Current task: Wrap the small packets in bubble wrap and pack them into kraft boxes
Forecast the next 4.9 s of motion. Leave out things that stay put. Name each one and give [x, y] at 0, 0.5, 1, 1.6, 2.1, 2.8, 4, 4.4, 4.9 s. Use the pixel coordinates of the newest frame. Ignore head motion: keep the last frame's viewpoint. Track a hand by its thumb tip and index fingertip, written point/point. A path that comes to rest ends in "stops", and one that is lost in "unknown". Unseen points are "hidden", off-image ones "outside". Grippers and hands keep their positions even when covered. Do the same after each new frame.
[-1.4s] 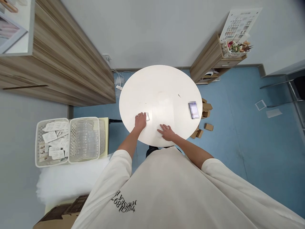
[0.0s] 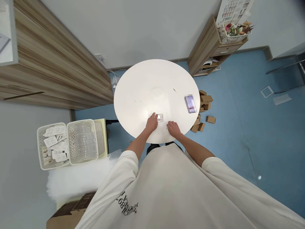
left hand: [156, 122]/[158, 115] [149, 127]/[155, 122] [153, 119]/[153, 120] [155, 123]/[160, 117] [156, 122]/[159, 115] [157, 124]/[158, 123] [151, 121]/[149, 116] [151, 119]/[147, 119] [156, 118]/[155, 115]
right hand: [171, 128]/[168, 127] [170, 122]/[170, 122] [167, 119]/[166, 118] [164, 124]/[159, 119] [164, 123]/[160, 120] [162, 123]/[160, 123] [162, 122]/[158, 117] [160, 123]/[156, 118] [162, 125]/[156, 118]

